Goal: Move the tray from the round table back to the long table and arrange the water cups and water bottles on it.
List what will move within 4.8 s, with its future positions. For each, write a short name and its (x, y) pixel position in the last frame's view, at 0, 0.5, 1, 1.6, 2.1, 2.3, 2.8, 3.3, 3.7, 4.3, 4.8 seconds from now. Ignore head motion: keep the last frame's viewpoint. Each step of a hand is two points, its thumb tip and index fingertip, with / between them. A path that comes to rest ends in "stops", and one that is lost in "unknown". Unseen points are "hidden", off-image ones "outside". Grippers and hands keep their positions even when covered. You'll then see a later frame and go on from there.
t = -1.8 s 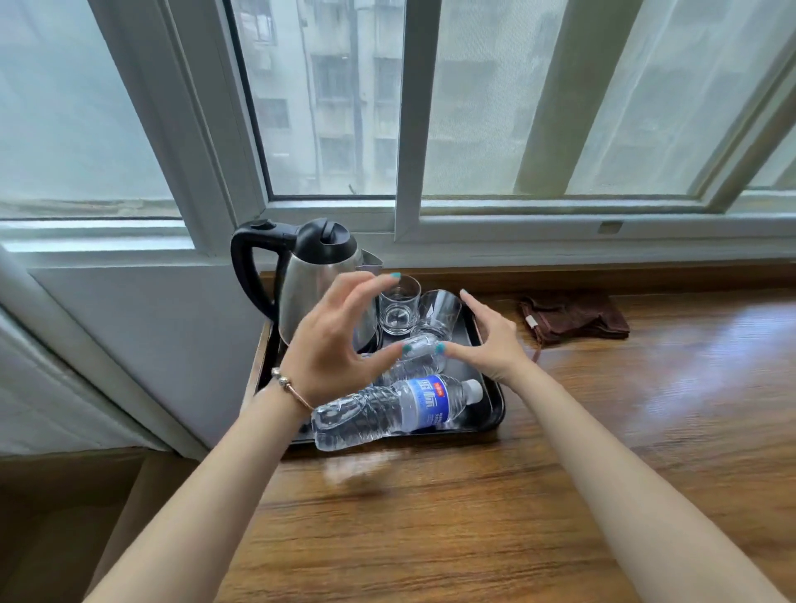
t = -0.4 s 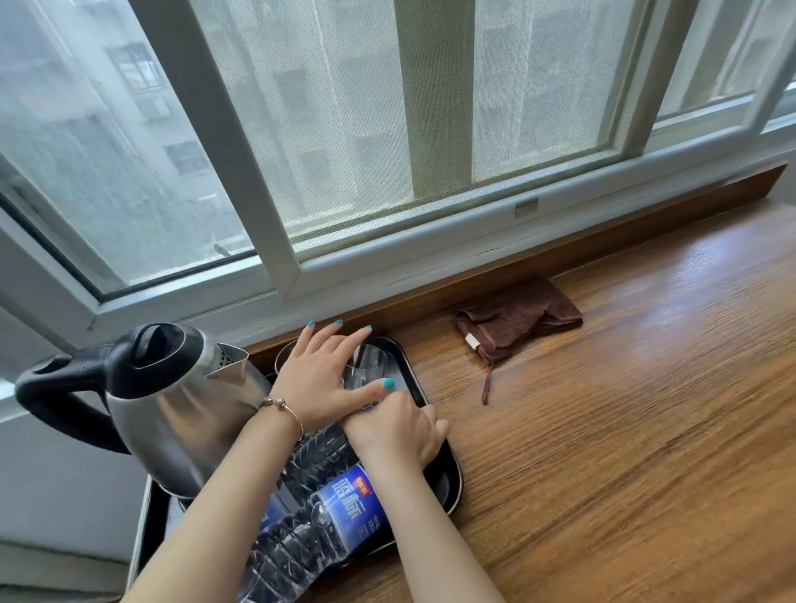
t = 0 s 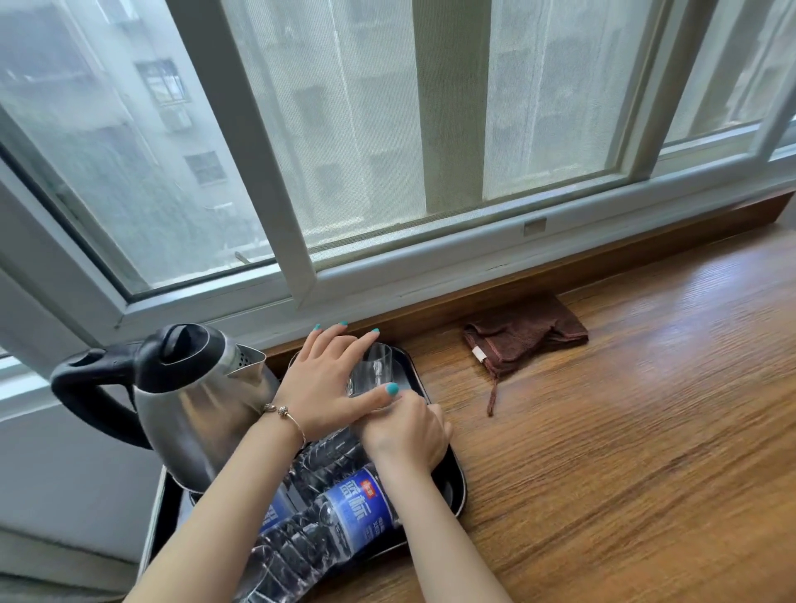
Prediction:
clear drinking glass: (377, 373) (383, 346) (391, 348) (382, 348) (384, 356) (377, 356) (377, 366) stops
clear drinking glass: (313, 372) (313, 372) (313, 372) (313, 372) (313, 372) (313, 372) (313, 372) (313, 372) (333, 378) (331, 332) (337, 327)
left hand: (390, 385)/(378, 325) (385, 402)/(373, 325) (399, 374)/(369, 324) (403, 380)/(359, 345) (406, 401)/(355, 323) (400, 409)/(334, 329) (395, 410)/(329, 336) (339, 364)/(302, 322) (351, 375)/(307, 338) (358, 334)/(322, 275) (343, 325)/(290, 258)
right hand: (369, 396)/(384, 403) (389, 371)/(415, 330) (389, 362)/(412, 305) (373, 379)/(391, 307) (383, 377)/(392, 329) (374, 373)/(384, 328) (372, 379)/(378, 339) (380, 369)/(387, 314) (401, 370)/(402, 311) (369, 376)/(380, 275) (322, 379)/(350, 293)

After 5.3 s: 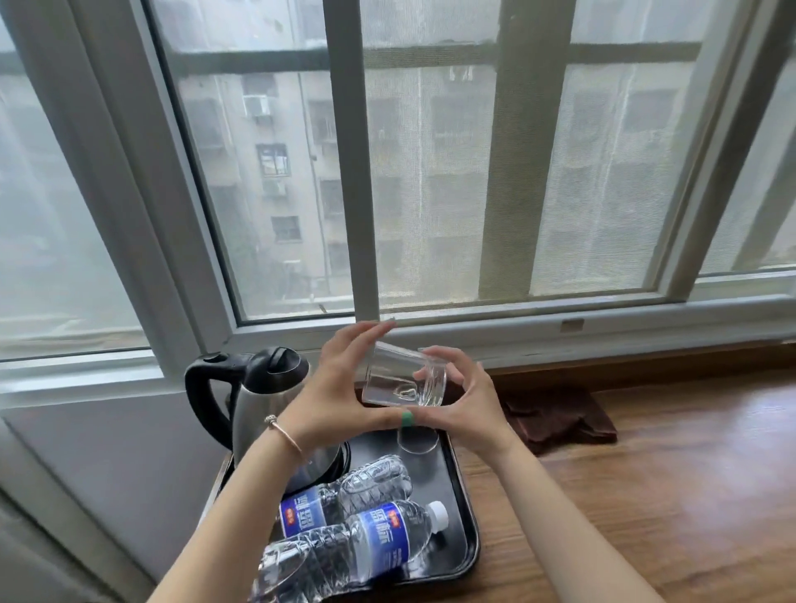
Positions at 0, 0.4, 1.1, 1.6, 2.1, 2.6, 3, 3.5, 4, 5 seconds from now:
clear drinking glass: (404, 378) (410, 388) (399, 384) (399, 387) (383, 396) (386, 395) (374, 408) (371, 408) (369, 413) (370, 419)
left hand: (412, 417)/(398, 323) (404, 418)/(396, 351) (421, 414)/(377, 388) (424, 419)/(376, 380) (420, 419)/(365, 406) (413, 405)/(365, 412) (394, 420)/(355, 421) (392, 423)/(360, 425) (382, 427)/(350, 429) (382, 437)/(355, 437)
right hand: (398, 411)/(417, 353) (410, 414)/(419, 356) (413, 403)/(421, 343) (397, 390)/(414, 358) (392, 420)/(377, 373) (403, 410)/(364, 378) (392, 421)/(353, 394) (392, 422)/(350, 398) (389, 425)/(349, 403) (394, 428)/(350, 408)

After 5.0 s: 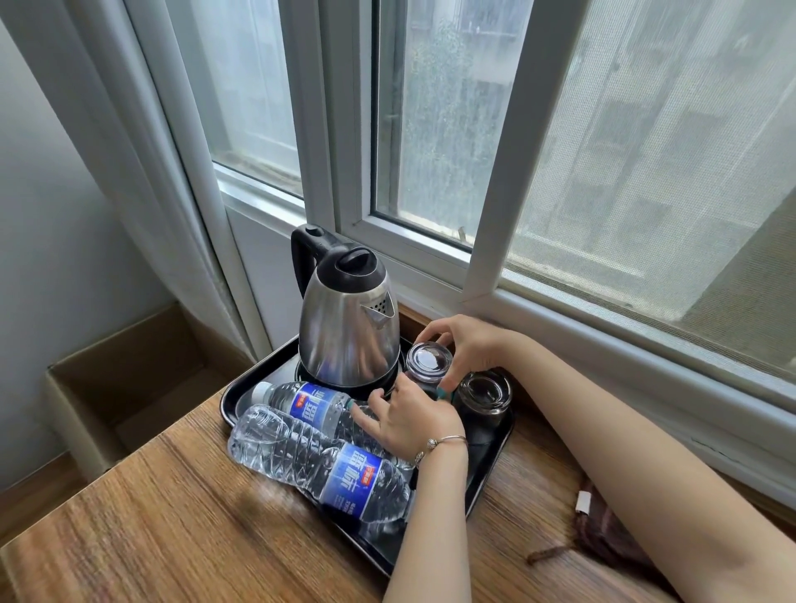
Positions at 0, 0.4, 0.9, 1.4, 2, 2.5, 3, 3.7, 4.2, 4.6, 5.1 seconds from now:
clear drinking glass: (427, 370) (426, 371) (410, 370) stops
water bottle with blue label: (320, 466) (320, 466) (320, 466) (320, 466) (337, 469) (372, 461) (401, 459) (463, 417) (462, 411) (462, 415) (469, 409)
left hand: (429, 396)/(405, 377) (432, 395)/(400, 366) (423, 405)/(400, 347) (368, 485)/(391, 454) (351, 519)/(402, 444) (395, 515)/(413, 439) (454, 484)/(431, 418) (479, 433)/(494, 346) (473, 419)/(483, 337) (474, 437)/(483, 342) (400, 450)/(425, 362)
right hand: (443, 396)/(418, 347) (433, 393)/(419, 334) (411, 428)/(422, 361) (382, 538)/(413, 491) (402, 533)/(416, 497) (453, 503)/(471, 462) (432, 438)/(482, 408) (467, 423)/(515, 361) (461, 414)/(496, 348) (457, 424)/(496, 353) (441, 452)/(525, 377)

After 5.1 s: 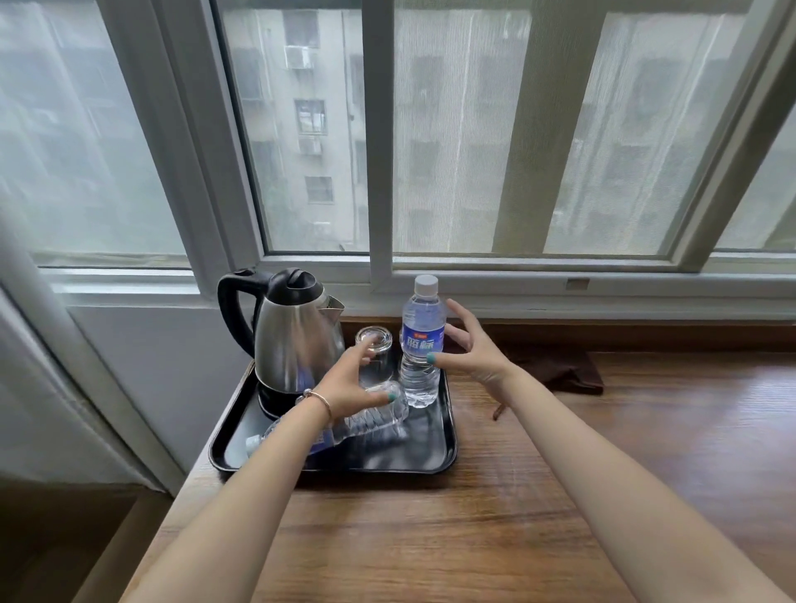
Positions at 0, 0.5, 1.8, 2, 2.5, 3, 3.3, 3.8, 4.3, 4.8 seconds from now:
water bottle with blue label: (336, 425) (332, 420) (315, 397) (336, 385) (360, 366) (364, 353) (365, 353) (369, 357) (369, 351) (370, 345)
left hand: (392, 396)/(376, 334) (337, 444)/(341, 380) (279, 369)/(277, 351) (325, 353)/(317, 327) (381, 327)/(382, 293) (382, 313)/(381, 282) (381, 314)/(383, 282) (390, 328)/(391, 284) (380, 338)/(388, 284) (395, 328)/(392, 278)
right hand: (427, 363)/(444, 304) (437, 392)/(482, 343) (312, 423)/(319, 370) (324, 410)/(340, 356) (341, 381)/(372, 338) (348, 363)/(380, 307) (363, 364)/(394, 303) (416, 344)/(430, 271) (412, 337)/(417, 263) (401, 326)/(424, 261)

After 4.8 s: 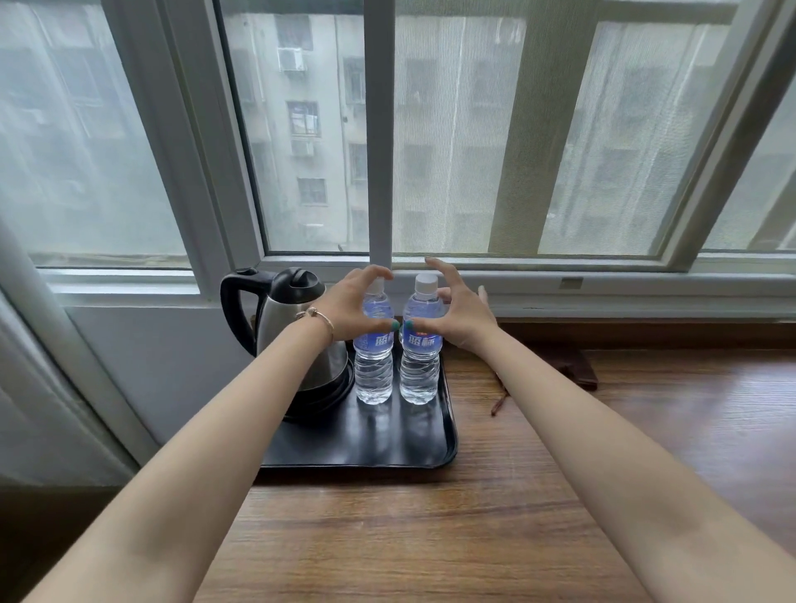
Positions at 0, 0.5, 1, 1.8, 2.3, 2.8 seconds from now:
right hand: (403, 323)/(424, 260) (401, 328)/(418, 251) (400, 324)/(426, 249) (403, 319)/(434, 251) (405, 318)/(436, 249) (410, 323)/(413, 273)

